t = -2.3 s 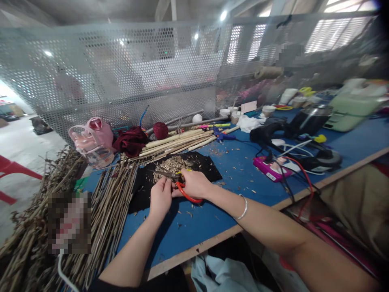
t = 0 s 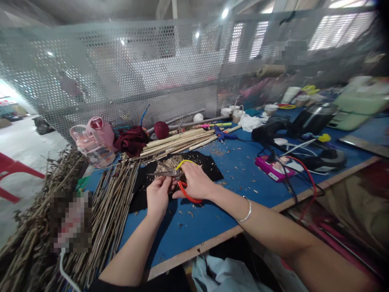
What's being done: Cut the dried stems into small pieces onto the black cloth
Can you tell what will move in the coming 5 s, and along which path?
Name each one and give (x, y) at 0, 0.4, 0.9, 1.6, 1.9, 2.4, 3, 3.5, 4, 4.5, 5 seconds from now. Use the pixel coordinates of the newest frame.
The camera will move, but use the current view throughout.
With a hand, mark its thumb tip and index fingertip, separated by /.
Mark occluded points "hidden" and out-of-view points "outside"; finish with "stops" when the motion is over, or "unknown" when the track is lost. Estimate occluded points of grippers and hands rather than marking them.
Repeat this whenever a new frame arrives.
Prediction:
right hand: (174, 194)/(179, 171) (172, 189)/(182, 177) (174, 185)/(184, 180) (173, 194)/(182, 177) (171, 193)/(182, 179) (174, 186)/(185, 180) (174, 190)/(184, 176) (173, 197)/(181, 177) (173, 191)/(181, 177) (173, 191)/(181, 178) (172, 187)/(182, 181)

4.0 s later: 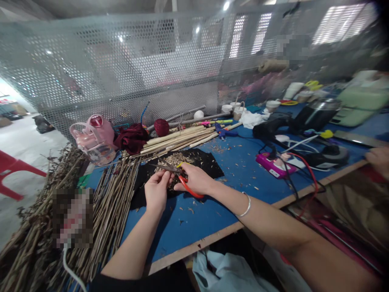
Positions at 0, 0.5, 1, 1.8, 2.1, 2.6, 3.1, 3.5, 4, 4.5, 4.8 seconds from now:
red and yellow handled scissors: (179, 173) (179, 173) (179, 174) (178, 173) (178, 174) (180, 174) (184, 166) (187, 161) (187, 163) (180, 174) (179, 176)
short dried stem: (170, 174) (170, 176) (169, 174) (169, 176) (168, 177) (168, 174) (173, 175) (178, 176) (178, 176) (169, 176) (169, 177)
left hand: (170, 172)/(168, 173) (171, 172)/(168, 175) (169, 172)/(166, 172) (169, 172)/(170, 173) (168, 173)/(170, 174) (168, 171)/(168, 171) (175, 175)/(170, 172) (182, 179)/(180, 176) (178, 175)/(182, 181) (168, 174)/(172, 180) (168, 176)/(173, 180)
right hand: (174, 188)/(181, 174) (173, 188)/(181, 175) (173, 185)/(183, 178) (173, 190)/(181, 174) (173, 188)/(182, 176) (174, 185)/(184, 178) (177, 174)/(184, 171) (179, 174)/(185, 168) (179, 175)/(184, 170) (176, 196)/(179, 174) (173, 194)/(181, 178)

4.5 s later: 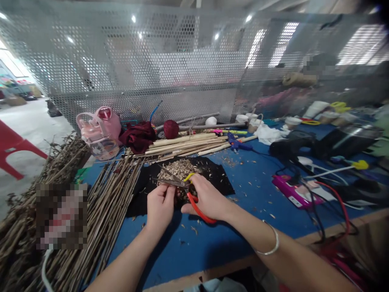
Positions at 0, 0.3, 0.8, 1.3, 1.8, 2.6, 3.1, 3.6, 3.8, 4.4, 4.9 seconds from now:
red and yellow handled scissors: (187, 187) (186, 188) (186, 188) (186, 187) (187, 185) (184, 189) (203, 192) (218, 219) (214, 219) stops
short dried stem: (175, 187) (175, 188) (173, 187) (174, 186) (170, 181) (171, 184) hidden hidden hidden hidden hidden
left hand: (174, 185)/(178, 191) (174, 187)/(179, 192) (171, 184)/(173, 196) (174, 184)/(175, 195) (169, 182)/(173, 188) (169, 182)/(174, 190) (177, 189)/(174, 191) (140, 177)/(141, 174) (148, 175)/(148, 174) (124, 205)/(120, 200) (127, 218)/(123, 217)
right hand: (181, 212)/(186, 186) (177, 209)/(187, 190) (177, 206)/(190, 193) (178, 201)/(190, 190) (180, 202)/(190, 188) (177, 203)/(189, 193) (194, 199)/(209, 200) (212, 232)/(219, 221) stops

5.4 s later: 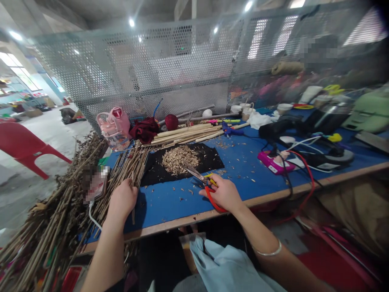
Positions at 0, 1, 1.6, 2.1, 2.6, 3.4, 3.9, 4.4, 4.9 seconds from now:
red and yellow handled scissors: (205, 182) (205, 179) (191, 137) (189, 146) (190, 145) (188, 145) (188, 154) (185, 158) (189, 163)
long dried stem: (133, 199) (175, 190) (178, 165) (188, 182) (189, 184) (192, 185) (181, 173) (185, 175) (185, 181)
left hand: (134, 187)/(134, 181) (179, 185)/(179, 182) (181, 149)/(183, 152) (188, 161)/(192, 164) (190, 161)/(193, 165) (188, 160)/(191, 165) (175, 152)/(179, 155) (179, 154)/(181, 161) (181, 156)/(182, 167)
right hand: (200, 192)/(206, 183) (202, 188)/(208, 182) (184, 142)/(188, 144) (181, 154)/(186, 152) (182, 153)/(186, 152) (180, 153)/(186, 152) (184, 166)/(189, 157) (181, 171)/(187, 160) (183, 173)/(190, 169)

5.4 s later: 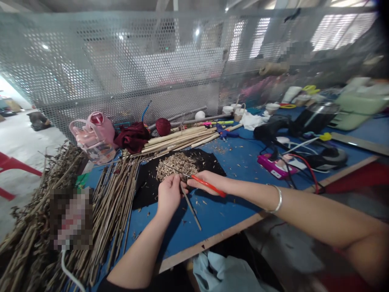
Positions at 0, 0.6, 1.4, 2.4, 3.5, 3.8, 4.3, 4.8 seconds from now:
left hand: (180, 174)/(184, 178) (182, 174)/(184, 184) (186, 179)/(186, 187) (186, 177)/(184, 182) stops
right hand: (186, 186)/(199, 190) (187, 192)/(192, 182) (185, 191)/(194, 183) (190, 193)/(197, 178) (185, 192)/(194, 180) stops

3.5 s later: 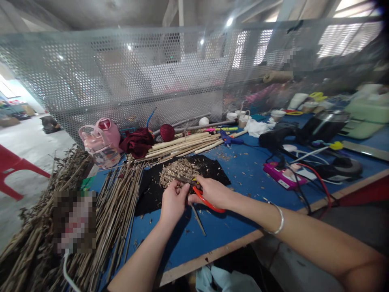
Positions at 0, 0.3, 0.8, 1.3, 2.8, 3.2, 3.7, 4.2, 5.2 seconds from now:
red and yellow handled scissors: (194, 185) (193, 186) (193, 185) (193, 186) (191, 173) (189, 179) stops
long dried stem: (195, 213) (193, 211) (194, 211) (194, 211) (188, 202) stops
left hand: (189, 184)/(187, 189) (188, 184)/(185, 191) (189, 184)/(186, 190) (189, 184)/(185, 191) (182, 177)/(180, 175) (182, 179)/(178, 180) (183, 180)/(180, 180) (182, 180)/(179, 180) (181, 180)/(184, 186)
right hand: (188, 200)/(197, 188) (187, 199)/(198, 190) (188, 200)/(198, 189) (188, 199)/(198, 191) (186, 186)/(194, 178) (185, 196)/(190, 178) (182, 196)/(191, 184) (183, 192)/(190, 186) (182, 198)/(190, 181)

